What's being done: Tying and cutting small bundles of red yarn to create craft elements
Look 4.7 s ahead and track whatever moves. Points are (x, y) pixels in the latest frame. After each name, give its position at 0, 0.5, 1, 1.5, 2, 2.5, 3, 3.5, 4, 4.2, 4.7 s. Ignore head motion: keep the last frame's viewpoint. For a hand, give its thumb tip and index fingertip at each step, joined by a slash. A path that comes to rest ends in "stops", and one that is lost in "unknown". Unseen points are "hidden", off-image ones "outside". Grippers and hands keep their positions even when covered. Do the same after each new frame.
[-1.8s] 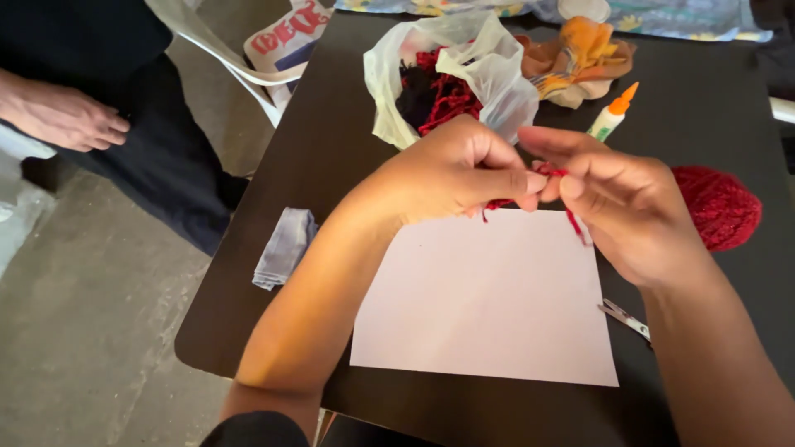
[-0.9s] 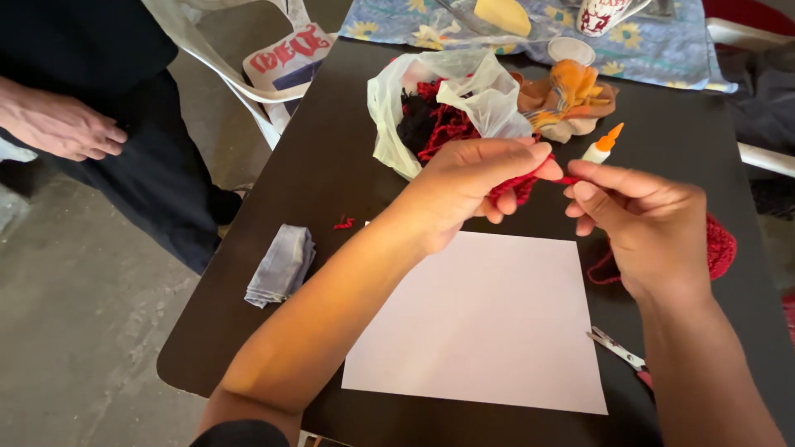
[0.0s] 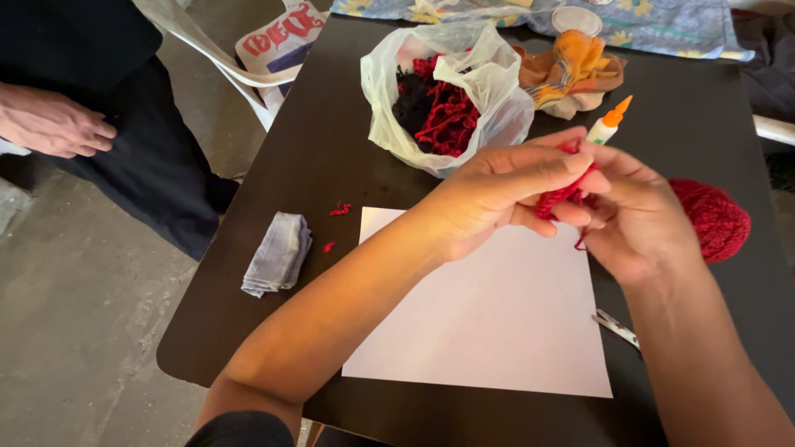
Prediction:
small red yarn bundle: (563, 189) (569, 206) (564, 199) (570, 188) (565, 186) (562, 165) (563, 178) (555, 246) (563, 209) (557, 191) (558, 189)
left hand: (574, 164)/(600, 171) (583, 173)/(611, 192) (575, 160)/(596, 185) (569, 155)/(588, 173) (570, 158)/(588, 180) (562, 146)/(580, 166) (571, 176)/(566, 177) (567, 231)/(563, 238) (571, 196)/(583, 202) (565, 177)/(567, 189) (558, 165)/(573, 173)
right hand: (585, 174)/(562, 148) (555, 191)/(556, 170) (604, 171)/(571, 155) (647, 155)/(593, 137) (660, 172)/(633, 126) (547, 186)/(539, 196) (622, 158)/(612, 163) (546, 191)/(555, 185) (614, 157)/(569, 156) (602, 184)/(579, 144) (627, 196)/(570, 147)

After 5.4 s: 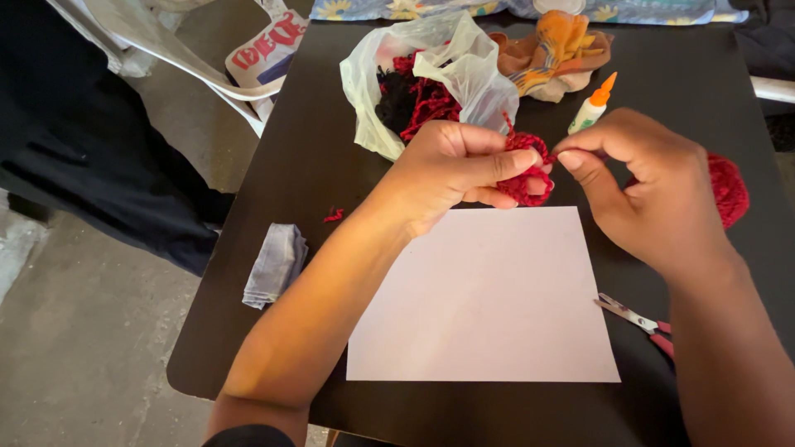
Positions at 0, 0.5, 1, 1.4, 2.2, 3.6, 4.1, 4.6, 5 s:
small red yarn bundle: (525, 170) (530, 185) (524, 179) (505, 200) (511, 210) (520, 214) (532, 227) (526, 229) (524, 232)
pink-handled scissors: (645, 324) (645, 324) (645, 324) (645, 324) (582, 316) (576, 311) stops
left hand: (530, 160)/(539, 165) (540, 175)/(551, 183) (528, 183)/(529, 192) (504, 207)/(504, 218) (516, 215)/(519, 223) (521, 218)/(519, 231) (532, 230)/(539, 236) stops
right hand: (563, 150)/(561, 154) (588, 161)/(557, 182) (631, 164)/(626, 149) (684, 350)/(699, 338) (615, 330)/(571, 387) (618, 350)/(624, 326) (569, 210)/(563, 194) (562, 236)/(540, 216) (553, 236)/(537, 218)

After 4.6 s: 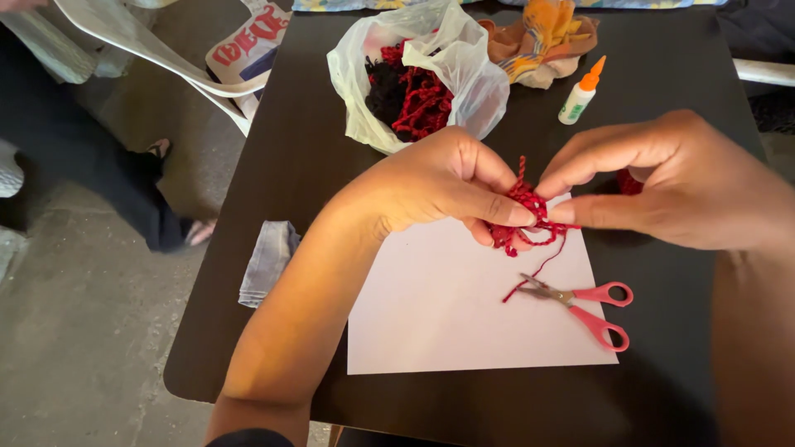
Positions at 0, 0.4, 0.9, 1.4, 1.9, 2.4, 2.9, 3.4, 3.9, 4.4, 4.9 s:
small red yarn bundle: (523, 215) (521, 217) (519, 202) (504, 174) (502, 172) (502, 165) (508, 180) (511, 179) (495, 154) (502, 146) (512, 139)
left hand: (530, 218)/(535, 227) (525, 219)/(532, 223) (527, 205)/(532, 208) (519, 179)/(520, 186) (519, 174)/(519, 184) (516, 166)/(521, 170) (524, 179)/(523, 191) (525, 167)/(517, 179) (505, 134)/(501, 157) (507, 122)/(505, 140) (513, 122)/(513, 137)
right hand: (559, 220)/(535, 201) (549, 221)/(533, 204) (547, 159)/(529, 161) (531, 173)/(531, 170) (534, 158)/(527, 175) (521, 157)/(522, 162) (531, 187)/(533, 185) (540, 193)/(551, 203) (555, 159)/(526, 168) (549, 139)/(547, 155) (603, 143)/(580, 147)

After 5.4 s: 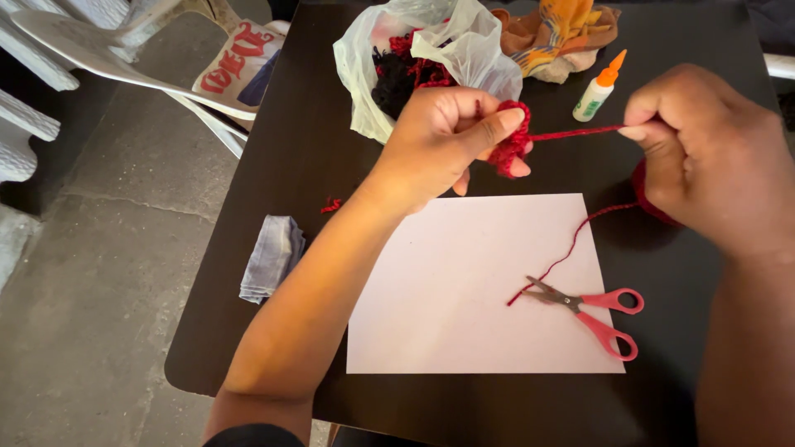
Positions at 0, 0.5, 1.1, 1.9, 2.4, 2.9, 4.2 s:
small red yarn bundle: (512, 138) (526, 162) (533, 175) (523, 175) (528, 157) (538, 142) (558, 153)
left hand: (521, 116)/(506, 145) (495, 71)/(537, 160) (511, 183)/(538, 171) (509, 188)/(516, 153) (514, 173)/(507, 133) (520, 146)/(517, 128) (534, 172)/(526, 168)
right hand: (646, 107)/(640, 132) (565, 159)/(549, 100) (549, 155)/(528, 135) (533, 187)/(529, 193) (535, 162)/(531, 169) (552, 151)/(551, 164) (539, 166)/(547, 152)

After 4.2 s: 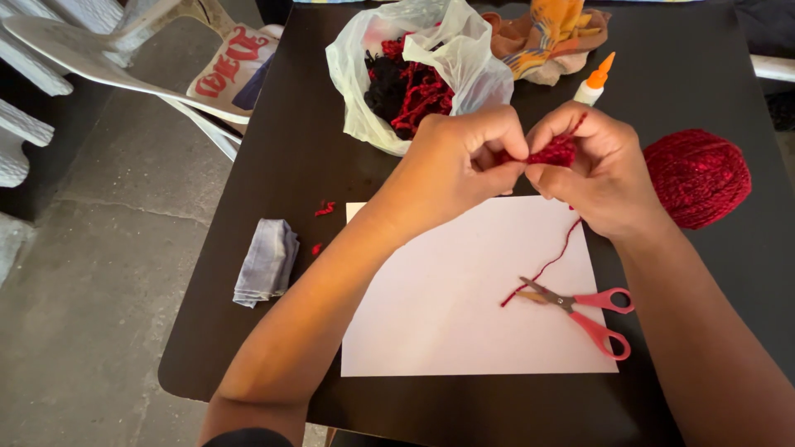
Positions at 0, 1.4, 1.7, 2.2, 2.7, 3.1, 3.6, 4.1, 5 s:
small red yarn bundle: (547, 154) (532, 122) (525, 119) (514, 121) (512, 122) (519, 136) (477, 229) (480, 233) (506, 239)
left hand: (523, 172)/(514, 169) (508, 143)/(495, 156) (513, 156)/(521, 149) (511, 136)/(507, 146) (503, 140)/(500, 157) (516, 153)/(497, 181) (480, 235)/(463, 249) (477, 244)/(478, 249) (501, 248)/(501, 252)
right hand: (528, 167)/(536, 153) (530, 136)/(528, 145) (532, 139)/(529, 140) (520, 153)/(508, 158) (534, 158)/(514, 161) (537, 162)/(536, 183) (503, 276)/(509, 281) (515, 275)/(512, 273) (523, 264)/(516, 266)

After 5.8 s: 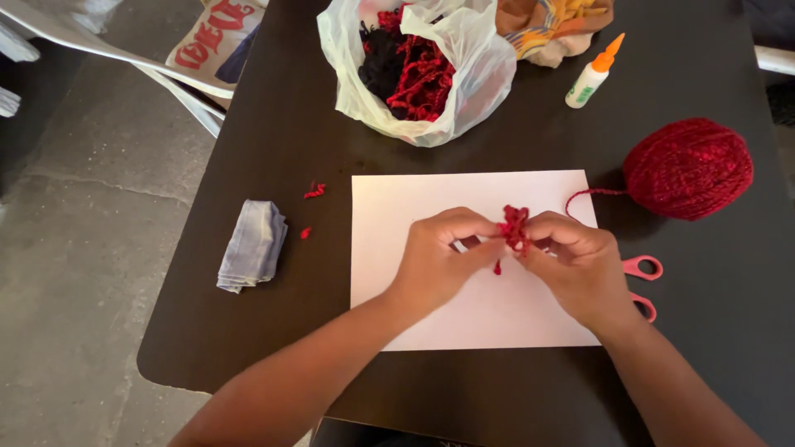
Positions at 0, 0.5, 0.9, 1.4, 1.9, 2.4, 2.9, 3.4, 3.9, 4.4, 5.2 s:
small red yarn bundle: (514, 228) (517, 221) (519, 236) (509, 256) (497, 251) (496, 249) (489, 240) (489, 236) (485, 243) (478, 241) (479, 246)
left hand: (512, 245)/(508, 234) (513, 253)/(511, 236) (499, 238)/(507, 233) (487, 252)/(496, 254) (478, 242)/(489, 247) (503, 261)/(497, 257) (497, 253)/(492, 250) (483, 249)/(482, 239) (470, 245)/(468, 247) (463, 237)/(452, 253) (475, 239)/(484, 242)
right hand: (507, 251)/(518, 243) (514, 241)/(518, 242) (519, 239)/(526, 243) (522, 269)/(530, 259) (513, 263)/(518, 255) (514, 258)/(511, 247) (515, 252)/(505, 237) (506, 259)/(499, 263) (493, 268)/(489, 264) (489, 272)/(484, 267) (490, 261)/(476, 258)

